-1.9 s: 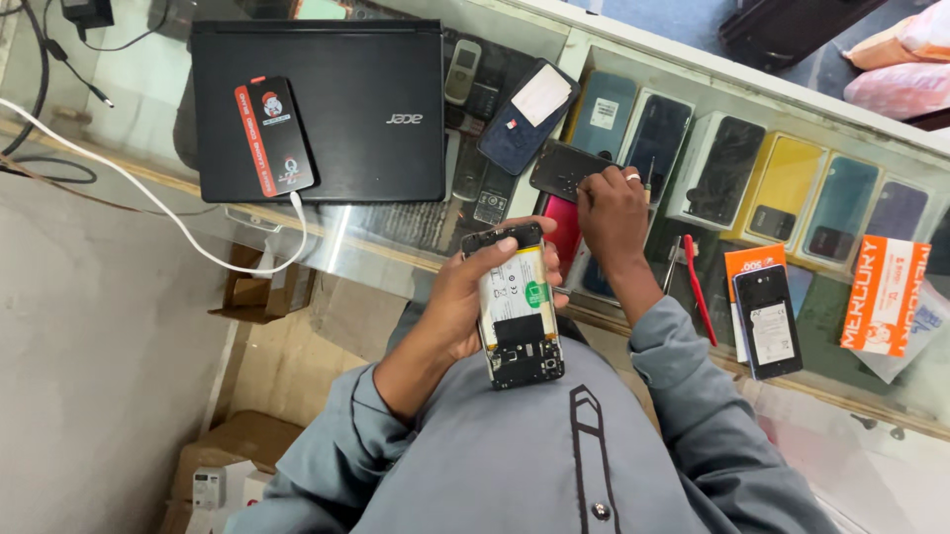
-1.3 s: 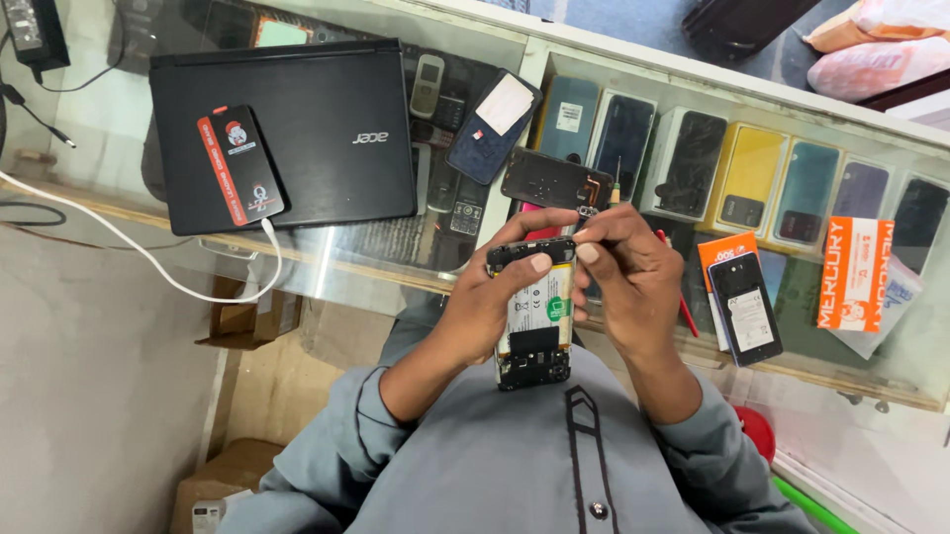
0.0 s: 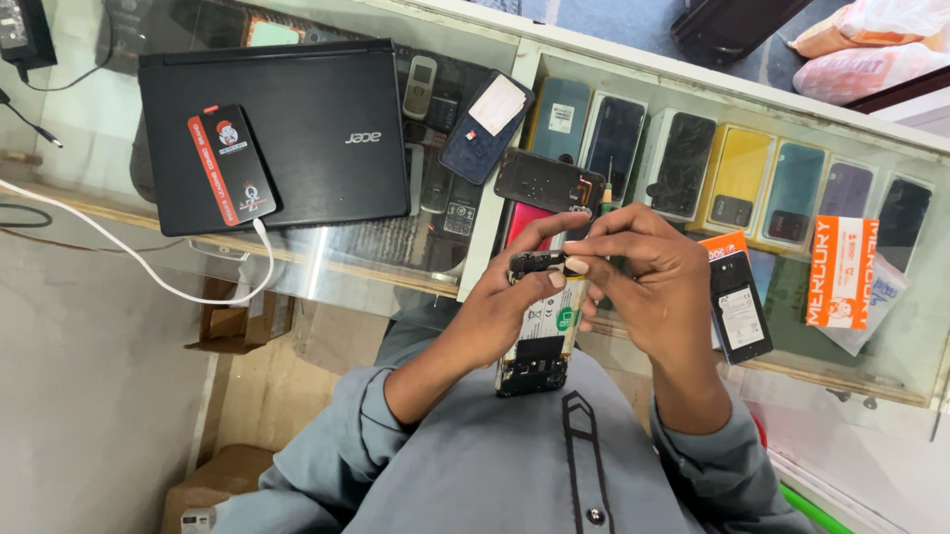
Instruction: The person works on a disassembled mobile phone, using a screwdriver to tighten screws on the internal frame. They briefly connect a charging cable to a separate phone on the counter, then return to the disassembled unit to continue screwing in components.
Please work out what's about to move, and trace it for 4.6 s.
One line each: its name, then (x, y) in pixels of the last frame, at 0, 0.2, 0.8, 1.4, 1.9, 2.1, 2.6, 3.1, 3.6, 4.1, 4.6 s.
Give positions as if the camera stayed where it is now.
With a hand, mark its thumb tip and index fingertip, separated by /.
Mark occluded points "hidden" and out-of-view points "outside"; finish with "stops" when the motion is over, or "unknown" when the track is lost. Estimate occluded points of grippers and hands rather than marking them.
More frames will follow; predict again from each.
disassembled phone with exposed battery: (540, 323) (538, 324) (539, 320) (505, 299) (511, 284) (514, 269) (511, 259) (512, 261) (510, 263) (516, 264) (520, 265)
green and yellow screwdriver: (607, 193) (607, 193) (607, 193) (604, 204) (648, 221) (602, 300) (594, 296) (592, 296) (592, 298) (596, 298) (606, 291)
left hand: (559, 282)/(581, 222) (555, 284)/(582, 225) (556, 271)/(584, 226) (512, 236)/(537, 231) (528, 243)/(543, 215) (533, 241)/(548, 209) (533, 252)/(546, 215) (530, 254)/(542, 215) (528, 256)/(540, 214) (540, 259)/(546, 215) (541, 262)/(549, 218)
right hand: (575, 260)/(572, 244) (573, 262)/(572, 246) (570, 256)/(569, 249) (605, 219)/(620, 207) (641, 238)/(655, 220) (614, 312)/(635, 294) (602, 308)/(620, 290) (599, 313)/(612, 296) (601, 313)/(612, 294) (599, 300)/(618, 291) (614, 285)/(623, 283)

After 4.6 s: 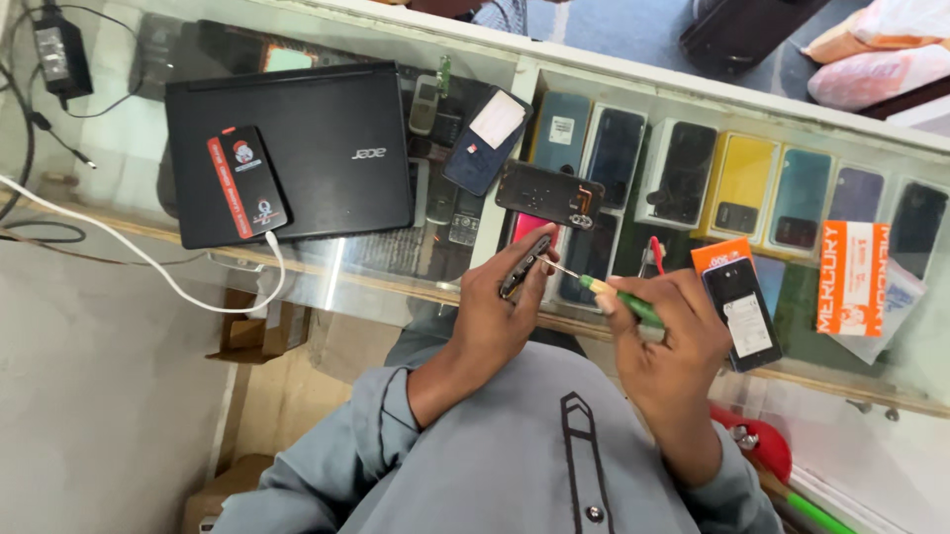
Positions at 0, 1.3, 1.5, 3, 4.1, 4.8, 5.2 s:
disassembled phone with exposed battery: (524, 267) (524, 265) (524, 263) (475, 283) (529, 301) (534, 307) (541, 308)
green and yellow screwdriver: (606, 289) (600, 281) (598, 276) (560, 188) (580, 230) (586, 260) (596, 240)
left hand: (545, 264)/(551, 222) (541, 263)/(546, 230) (540, 258)/(544, 227) (405, 212)/(487, 203) (478, 227)/(547, 212) (487, 232)/(554, 218) (499, 228)/(566, 220)
right hand: (613, 284)/(623, 282) (602, 288)/(614, 280) (591, 277)/(606, 267) (555, 192)/(561, 185) (559, 239)/(558, 240) (561, 249)/(571, 245) (577, 244)/(579, 242)

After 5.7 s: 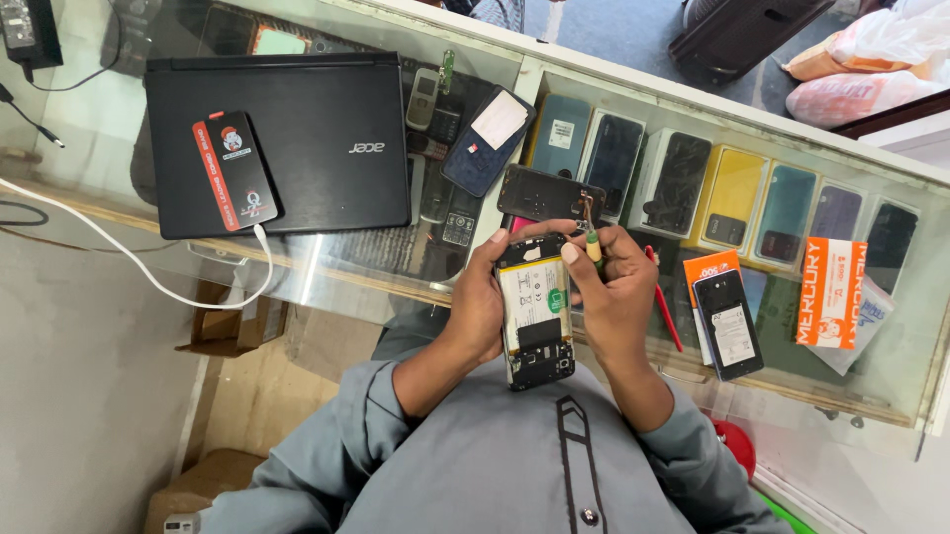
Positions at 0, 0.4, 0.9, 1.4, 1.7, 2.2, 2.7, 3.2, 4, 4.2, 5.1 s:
disassembled phone with exposed battery: (534, 311) (531, 303) (524, 291) (527, 293) (525, 290) (525, 286) (517, 290) (508, 292) stops
green and yellow screwdriver: (592, 245) (624, 236) (658, 259) (632, 276) (620, 274) (612, 266) (598, 267) (575, 260) (571, 261) stops
left hand: (499, 228)/(566, 226) (493, 218)/(565, 217) (482, 203)/(560, 195) (486, 210)/(562, 199) (490, 216)/(560, 201) (498, 221)/(561, 203) (503, 226)/(549, 218) (498, 229)/(535, 237) stops
right hand: (570, 248)/(574, 248) (625, 236)/(612, 218) (657, 272)/(676, 256) (636, 285)/(653, 272) (623, 282)/(638, 268) (616, 277)/(631, 261) (592, 262)/(609, 261) (567, 252)/(585, 261) (560, 256)/(575, 262) stops

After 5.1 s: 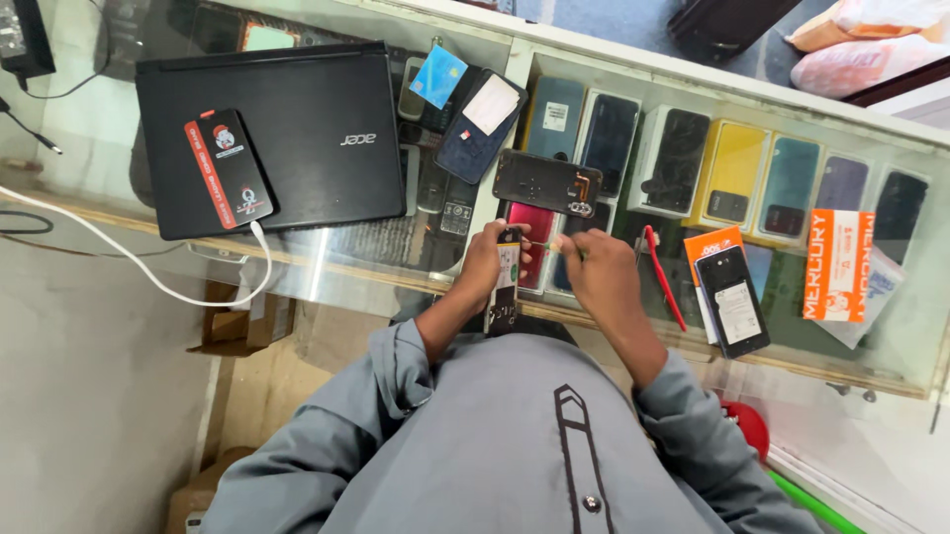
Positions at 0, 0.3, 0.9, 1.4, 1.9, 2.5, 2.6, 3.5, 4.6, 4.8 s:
disassembled phone with exposed battery: (505, 282) (504, 278) (472, 295) (490, 277) (527, 303) (527, 310) (530, 312) (540, 312) (545, 241) (544, 241)
green and yellow screwdriver: (564, 246) (561, 241) (552, 185) (602, 186) (589, 221) (589, 245) (599, 234) (610, 235) (618, 294) (613, 292)
left hand: (498, 220)/(531, 228) (493, 213)/(528, 218) (421, 212)/(490, 211) (436, 175)/(514, 173) (495, 183)/(574, 197) (500, 194)/(579, 205) (503, 195)/(584, 208) (536, 209)/(589, 221) (562, 235)/(579, 197) (559, 241)/(574, 194)
right hand: (558, 240)/(570, 246) (569, 238)/(568, 235) (543, 186)/(544, 182) (562, 188)/(567, 186) (552, 233)/(549, 224) (556, 242)/(548, 226) (556, 238)/(553, 228) (557, 239)/(563, 230) (614, 304)/(633, 280) (605, 301)/(622, 277)

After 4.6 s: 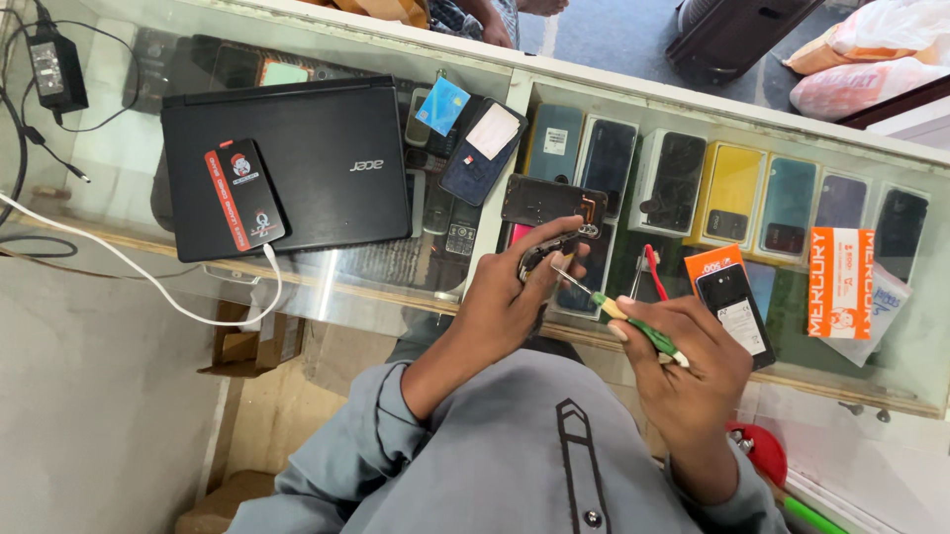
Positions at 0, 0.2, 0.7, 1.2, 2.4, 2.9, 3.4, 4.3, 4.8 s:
disassembled phone with exposed battery: (546, 261) (545, 261) (546, 264) (546, 266) (537, 264) (530, 267) (527, 268) (521, 270) (514, 264)
green and yellow screwdriver: (617, 311) (613, 310) (613, 315) (613, 316) (603, 295) (593, 293) (585, 293) (575, 293) (570, 281)
left hand: (562, 255)/(578, 219) (560, 260)/(573, 216) (563, 266)/(572, 217) (561, 271)/(570, 218) (550, 269)/(557, 229) (541, 270)/(548, 239) (536, 273)/(541, 243) (532, 272)/(533, 248) (524, 267)/(524, 243)
right hand: (615, 321)/(632, 298) (606, 319)/(621, 295) (607, 323)/(623, 301) (612, 322)/(624, 301) (596, 291)/(609, 285) (586, 287)/(602, 283) (584, 287)/(595, 290) (569, 290)/(576, 283) (561, 282)/(568, 271)

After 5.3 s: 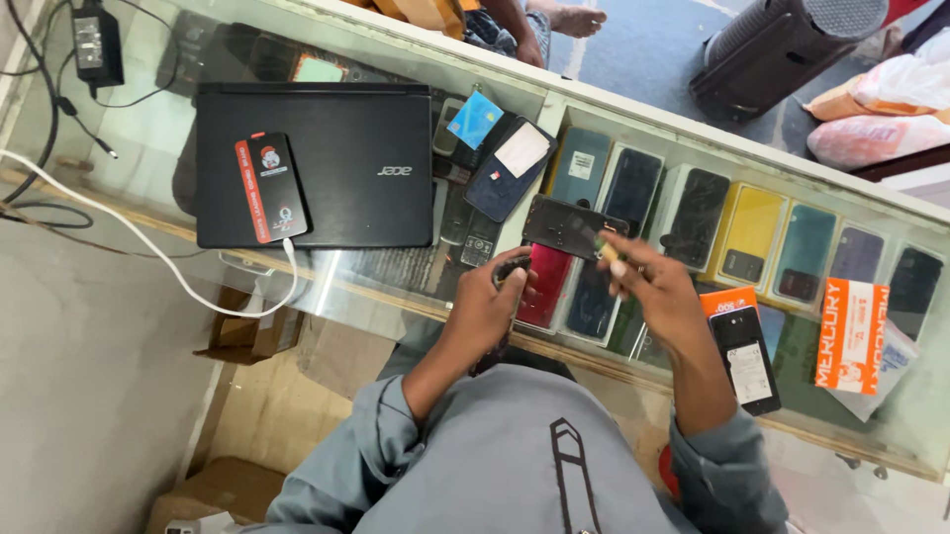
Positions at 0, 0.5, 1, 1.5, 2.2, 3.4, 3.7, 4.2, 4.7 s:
disassembled phone with exposed battery: (502, 304) (491, 324) (513, 348) (541, 365) (555, 379) (558, 372) (556, 367) (551, 348) (547, 330)
green and yellow screwdriver: (609, 252) (563, 224) (643, 229) (642, 288) (631, 322) (627, 291) (637, 279) (670, 309) (638, 351)
left hand: (523, 275)/(533, 252) (454, 237)/(525, 246) (470, 237)/(570, 269) (551, 312)/(588, 302) (553, 361)/(610, 299) (564, 356)/(609, 275) (576, 345)/(606, 271) (580, 302)/(600, 262) (576, 301)/(588, 252)
right hand: (608, 267)/(599, 241) (561, 226)/(569, 224) (613, 236)/(614, 236) (613, 298)/(614, 291) (602, 325)/(604, 313) (592, 315)/(604, 306) (597, 311)/(603, 301) (673, 325)/(684, 297) (639, 361)/(650, 342)

